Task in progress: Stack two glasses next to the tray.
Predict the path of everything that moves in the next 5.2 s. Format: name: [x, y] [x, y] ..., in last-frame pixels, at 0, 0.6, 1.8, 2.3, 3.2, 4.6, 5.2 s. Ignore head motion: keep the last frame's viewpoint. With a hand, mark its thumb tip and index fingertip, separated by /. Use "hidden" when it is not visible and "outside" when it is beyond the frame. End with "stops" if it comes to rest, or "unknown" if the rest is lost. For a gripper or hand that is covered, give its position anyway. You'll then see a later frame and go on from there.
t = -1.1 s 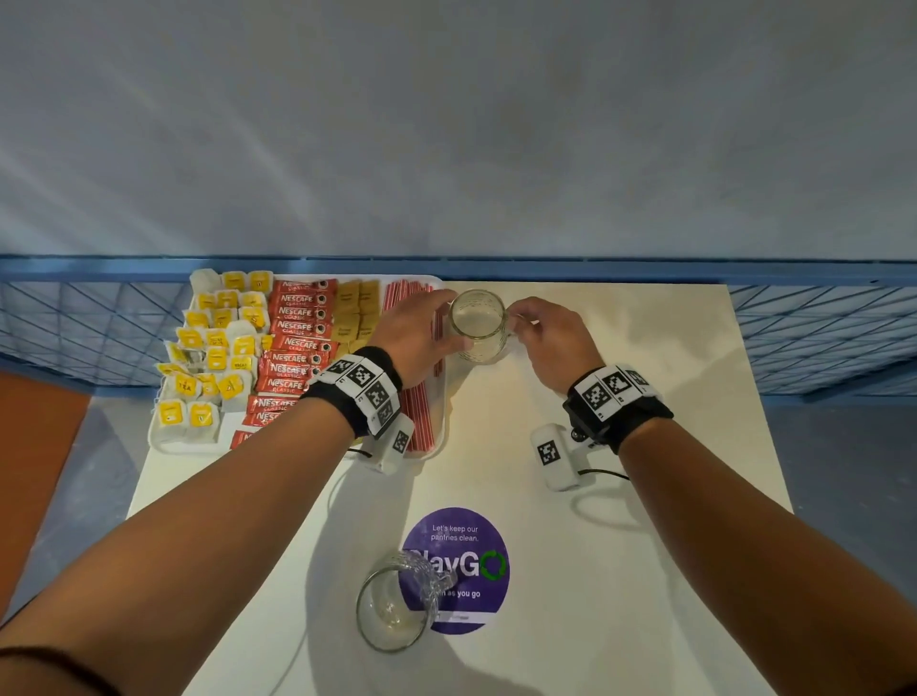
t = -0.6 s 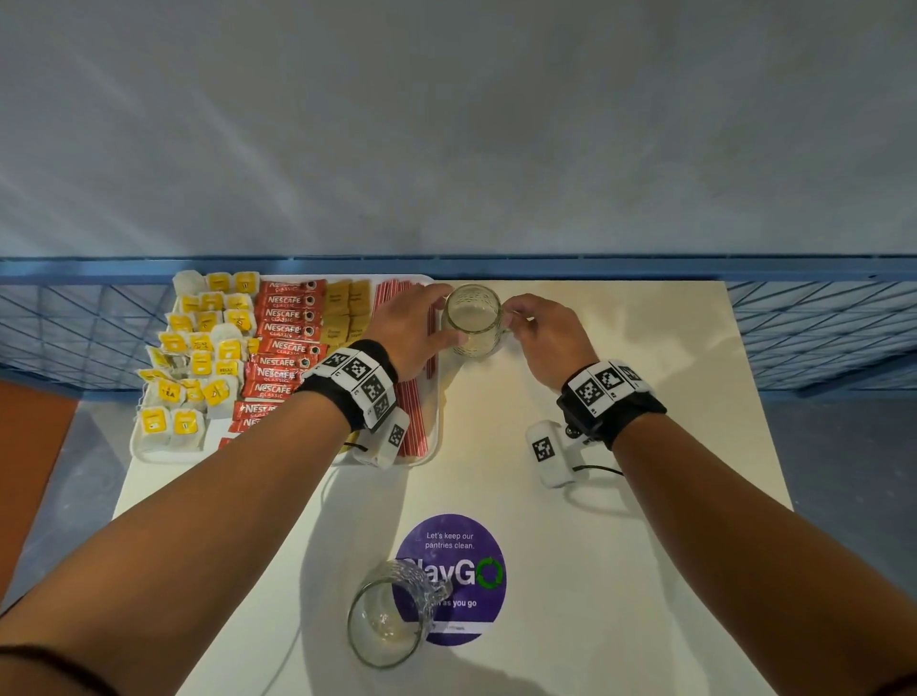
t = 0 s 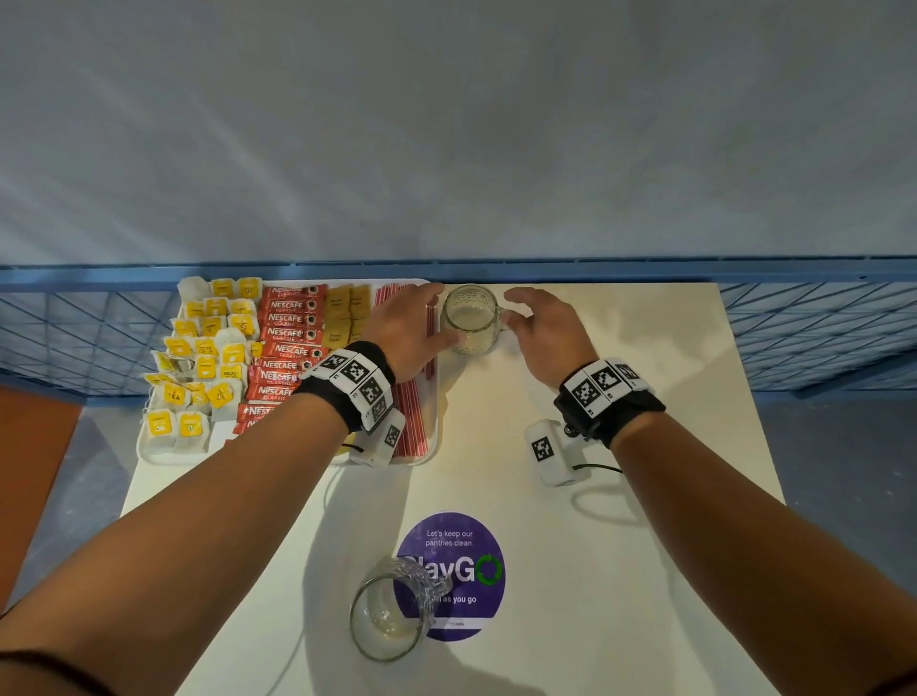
clear glass mug: [393, 608] [393, 608] [390, 613] [404, 596] [461, 422] [472, 388] [472, 376]
left hand: [464, 330]/[441, 290] [417, 446]/[411, 410] outside/[375, 620] [403, 662]/[380, 597] [450, 463]/[436, 389] [465, 413]/[451, 361] [461, 400]/[452, 350]
right hand: [508, 311]/[506, 297] [490, 416]/[484, 405] [444, 599]/[433, 577] [454, 588]/[441, 572] [517, 427]/[504, 414] [521, 390]/[514, 377] [519, 378]/[510, 369]

